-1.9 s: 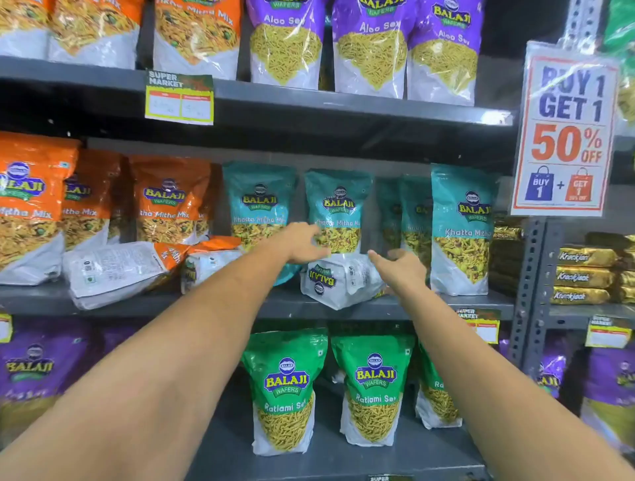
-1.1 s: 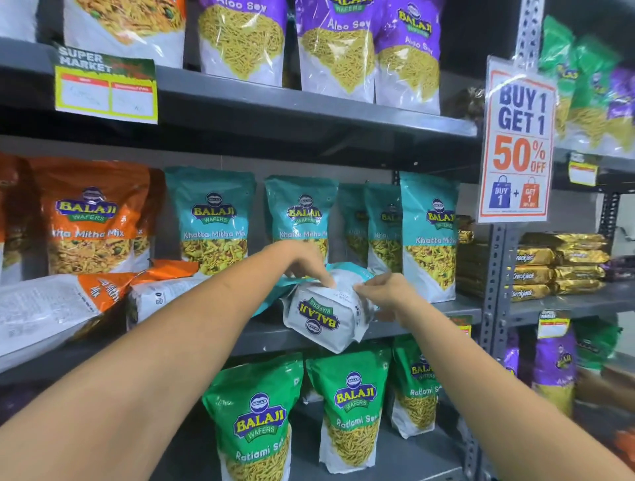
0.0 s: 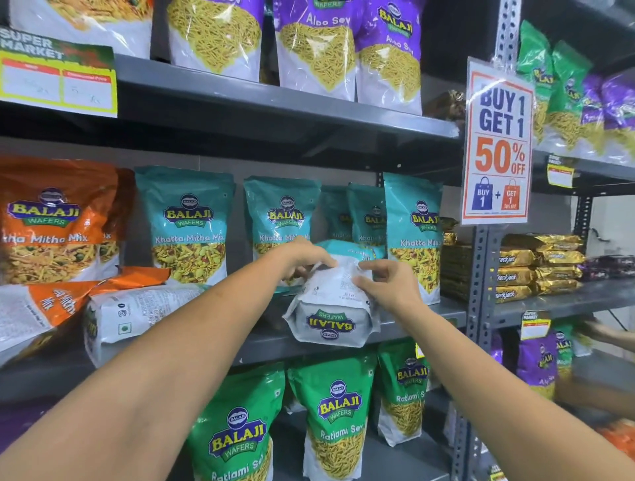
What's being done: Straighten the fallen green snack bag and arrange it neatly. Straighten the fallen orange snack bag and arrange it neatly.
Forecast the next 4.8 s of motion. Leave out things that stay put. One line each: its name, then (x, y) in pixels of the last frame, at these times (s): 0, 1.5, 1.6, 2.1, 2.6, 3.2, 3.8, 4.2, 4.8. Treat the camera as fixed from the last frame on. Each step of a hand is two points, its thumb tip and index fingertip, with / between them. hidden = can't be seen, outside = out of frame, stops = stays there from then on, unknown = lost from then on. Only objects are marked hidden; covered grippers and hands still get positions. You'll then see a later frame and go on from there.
teal Balaji Khatta Mitha snack bag: (334, 296) (351, 245) (350, 244) (338, 244) stops
teal Balaji Khatta Mitha snack bag: (169, 312) (169, 312) (169, 312) (169, 312) (169, 312) (169, 312) (169, 312) (190, 317) (196, 320)
left hand: (337, 265)/(321, 262) (338, 269)/(333, 274) (333, 268)/(334, 270) (351, 264)/(328, 272) (343, 270)/(322, 267) (332, 265)/(313, 256) (188, 284)/(155, 286) (176, 292)/(158, 288) (201, 295)/(170, 285)
right hand: (352, 276)/(358, 266) (380, 254)/(363, 266) (382, 256)/(366, 266) (360, 272)/(360, 267) (356, 270)/(360, 259) (351, 268)/(377, 261) (245, 292)/(268, 301) (197, 300)/(222, 305) (197, 307)/(213, 309)

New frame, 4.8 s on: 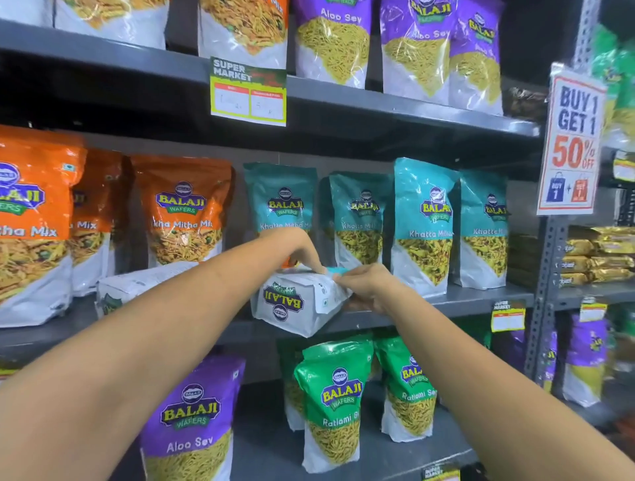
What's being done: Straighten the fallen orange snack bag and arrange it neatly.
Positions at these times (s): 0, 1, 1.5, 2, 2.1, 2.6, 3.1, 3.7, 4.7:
teal Balaji Khatta Mitha snack bag: (303, 296) (344, 258) (345, 229) (335, 233) (335, 232) (339, 233) (328, 236) stops
left hand: (333, 271)/(294, 264) (352, 255)/(321, 247) (352, 261)/(329, 238) (344, 274)/(320, 256) (343, 274)/(320, 256) (331, 271)/(323, 258) (329, 257)/(318, 255) (308, 255)/(299, 251) (234, 251)/(232, 255)
right hand: (331, 281)/(337, 284) (365, 252)/(367, 241) (362, 255)/(365, 239) (352, 253)/(362, 240) (356, 244)/(352, 244) (355, 253)/(347, 264) (347, 257)/(351, 248) (349, 267)/(353, 249) (281, 270)/(296, 264)

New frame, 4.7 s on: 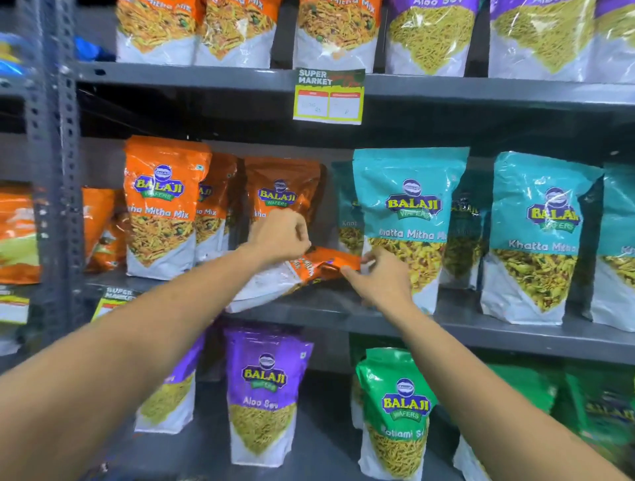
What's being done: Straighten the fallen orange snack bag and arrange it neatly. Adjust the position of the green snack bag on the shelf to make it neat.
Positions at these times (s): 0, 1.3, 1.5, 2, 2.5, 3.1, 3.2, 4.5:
orange Balaji Tikha Mitha snack bag: (283, 278) (225, 235) (223, 210) (239, 218) (249, 223) (246, 221) (248, 220) (251, 219)
left hand: (305, 242)/(302, 245) (239, 244)/(234, 229) (239, 235)/(221, 217) (251, 254)/(223, 235) (239, 254)/(231, 235) (257, 257)/(238, 233) (257, 251)/(240, 233) (250, 227)/(218, 209)
right hand: (343, 265)/(361, 261) (244, 261)/(262, 247) (248, 249)/(259, 228) (266, 265)/(268, 241) (292, 233)/(287, 231) (262, 244)/(281, 227) (266, 239)/(287, 225) (277, 199)/(280, 210)

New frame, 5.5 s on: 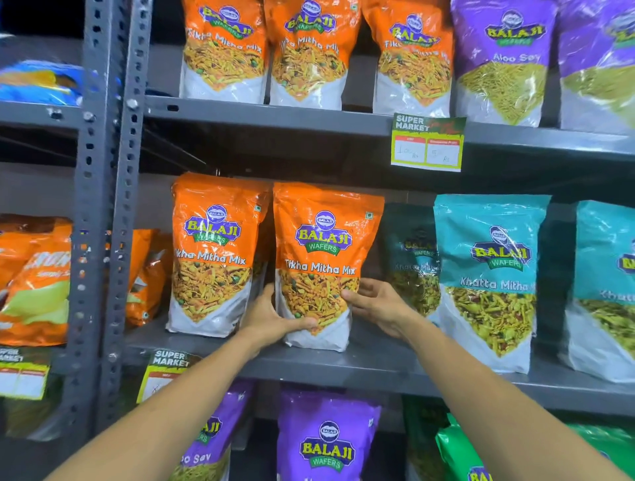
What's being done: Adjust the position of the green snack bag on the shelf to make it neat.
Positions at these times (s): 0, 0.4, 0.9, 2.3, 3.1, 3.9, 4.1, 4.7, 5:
teal Balaji Khatta Mitha snack bag: (603, 291) (603, 291) (603, 291) (603, 291) (603, 291) (603, 287) (594, 287) (562, 284) (559, 283)
teal Balaji Khatta Mitha snack bag: (488, 282) (488, 282) (486, 282) (447, 278) stops
left hand: (322, 321)/(289, 287) (347, 315)/(326, 307) (492, 333)/(444, 299) (405, 221)/(413, 232) (446, 325)/(406, 300) outside/(576, 310) outside/(569, 306) (618, 345)/(532, 307) (610, 345)/(528, 306)
right hand: (339, 295)/(340, 287) (414, 308)/(423, 315) (511, 334)/(519, 303) (466, 318)/(463, 303) (467, 338)/(462, 318) outside outside outside/(618, 264) (627, 235)/outside

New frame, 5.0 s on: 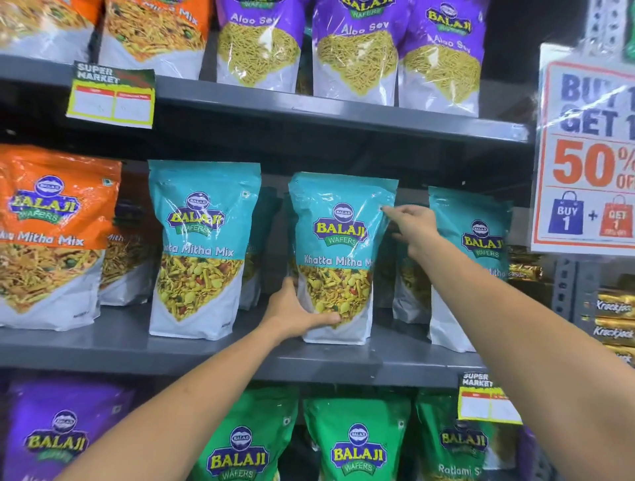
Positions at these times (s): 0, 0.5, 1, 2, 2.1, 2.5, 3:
left hand: (341, 314)/(298, 280) (299, 224)/(301, 230) (309, 202)/(299, 211) (342, 303)/(309, 284) (372, 313)/(353, 299) (472, 300)/(417, 273) (461, 305)/(427, 289)
right hand: (381, 207)/(385, 216) (340, 309)/(354, 294) (339, 314)/(352, 299) (410, 292)/(423, 298) (462, 284)/(471, 289) (497, 286)/(507, 295) (491, 291)/(505, 295)

